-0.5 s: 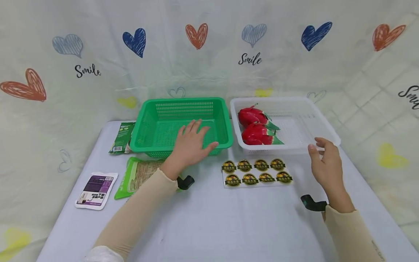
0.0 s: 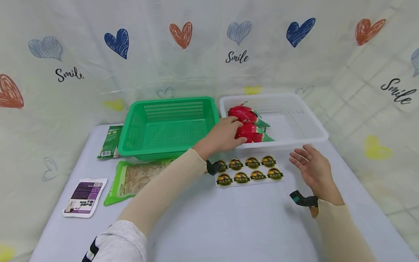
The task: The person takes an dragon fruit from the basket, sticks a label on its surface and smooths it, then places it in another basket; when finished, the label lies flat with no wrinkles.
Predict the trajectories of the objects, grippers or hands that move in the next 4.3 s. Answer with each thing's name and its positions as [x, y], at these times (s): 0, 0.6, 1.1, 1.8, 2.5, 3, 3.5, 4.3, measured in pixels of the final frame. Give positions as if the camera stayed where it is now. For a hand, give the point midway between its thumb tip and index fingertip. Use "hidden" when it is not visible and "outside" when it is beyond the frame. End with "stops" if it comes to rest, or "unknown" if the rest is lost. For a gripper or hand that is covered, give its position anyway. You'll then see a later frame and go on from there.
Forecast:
red dragon fruit with green tips: [251, 133] [252, 134] [253, 134] [251, 135] [252, 131] [251, 127] [247, 126] [226, 166]
left hand: [249, 132] [259, 132] [262, 132] [262, 131] [264, 124] [263, 120] [255, 118] [229, 158]
right hand: [310, 144] [297, 140] stops

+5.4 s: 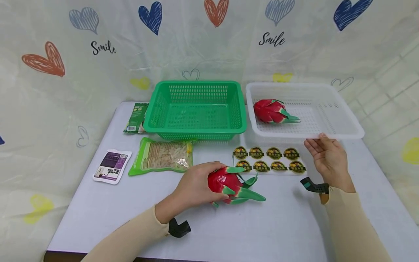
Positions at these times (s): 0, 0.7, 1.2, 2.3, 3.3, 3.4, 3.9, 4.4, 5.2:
left hand: [233, 182] [237, 182] [239, 184] [243, 174] [243, 147] [245, 148] [245, 150] [244, 154] [246, 155]
right hand: [328, 133] [328, 132] [328, 132] [327, 132] [276, 149] [270, 149] [254, 151] [253, 153] [251, 155]

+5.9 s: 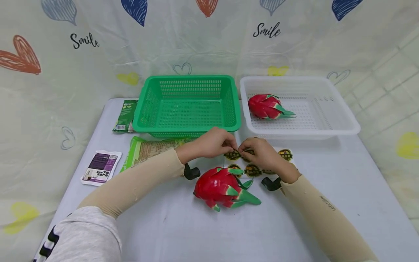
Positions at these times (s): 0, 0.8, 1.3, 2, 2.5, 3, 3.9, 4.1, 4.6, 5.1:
round gold and black label: [232, 154] [225, 154] [218, 171] [210, 187] [210, 185] [209, 188] [211, 184] [211, 184] [211, 184] [214, 185]
left hand: [240, 151] [234, 150] [218, 170] [208, 184] [208, 181] [208, 184] [206, 184] [206, 182] [205, 181] [230, 180]
right hand: [245, 154] [239, 154] [233, 172] [226, 185] [226, 180] [226, 187] [229, 185] [229, 184] [228, 180] [235, 177]

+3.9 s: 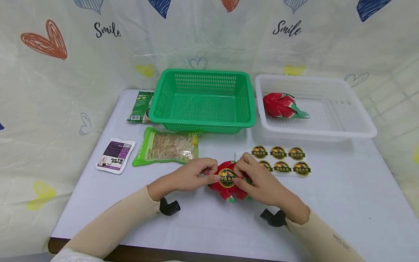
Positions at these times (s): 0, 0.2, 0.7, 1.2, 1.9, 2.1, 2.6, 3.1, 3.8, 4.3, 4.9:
red dragon fruit with green tips: [228, 182] [229, 182] [228, 182] [234, 182] [238, 182] [237, 182] [226, 178] [201, 155] [198, 103] [206, 99] [210, 101]
round gold and black label: [227, 178] [226, 178] [226, 178] [230, 179] [232, 179] [232, 179] [218, 175] [187, 154] [187, 93] hidden hidden
left hand: [220, 178] [221, 176] [219, 175] [245, 175] [247, 179] [248, 180] [235, 174] [209, 150] [207, 93] [214, 93] [219, 95]
right hand: [244, 180] [244, 179] [242, 175] [250, 173] [259, 176] [263, 177] [260, 155] [240, 129] stops

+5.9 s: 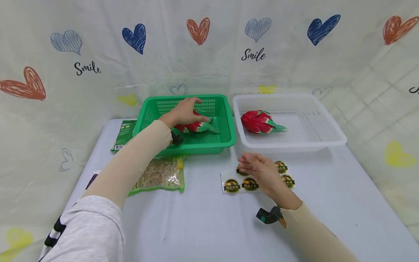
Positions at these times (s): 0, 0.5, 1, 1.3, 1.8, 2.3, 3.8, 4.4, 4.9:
red dragon fruit with green tips: [259, 122] [259, 122] [259, 122] [260, 123] [261, 124] [261, 124] [236, 124] [211, 165] [202, 192]
left hand: [210, 110] [236, 107] [264, 109] [267, 115] [272, 118] [269, 121] [247, 118] [215, 163] [206, 191]
right hand: [250, 155] [306, 143] [307, 145] [307, 146] [305, 145] [305, 145] [305, 144] [303, 142] [301, 142]

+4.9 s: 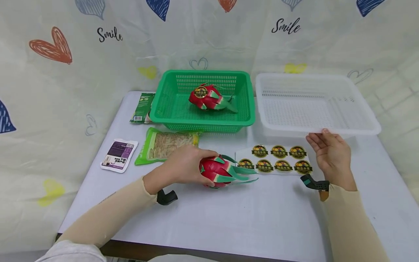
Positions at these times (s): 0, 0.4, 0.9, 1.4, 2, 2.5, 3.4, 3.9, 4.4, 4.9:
round gold and black label: [260, 151] [260, 151] [260, 151] [260, 151] [260, 151] [260, 152] [255, 153] [251, 150] [240, 149] [221, 158]
left hand: [222, 171] [226, 175] [232, 175] [229, 169] [246, 151] [263, 152] [262, 148] [256, 144] [247, 143] [221, 154]
right hand: [330, 130] [330, 131] [330, 130] [328, 129] [277, 146] [271, 148] [267, 146] [271, 142] [255, 145] [232, 156]

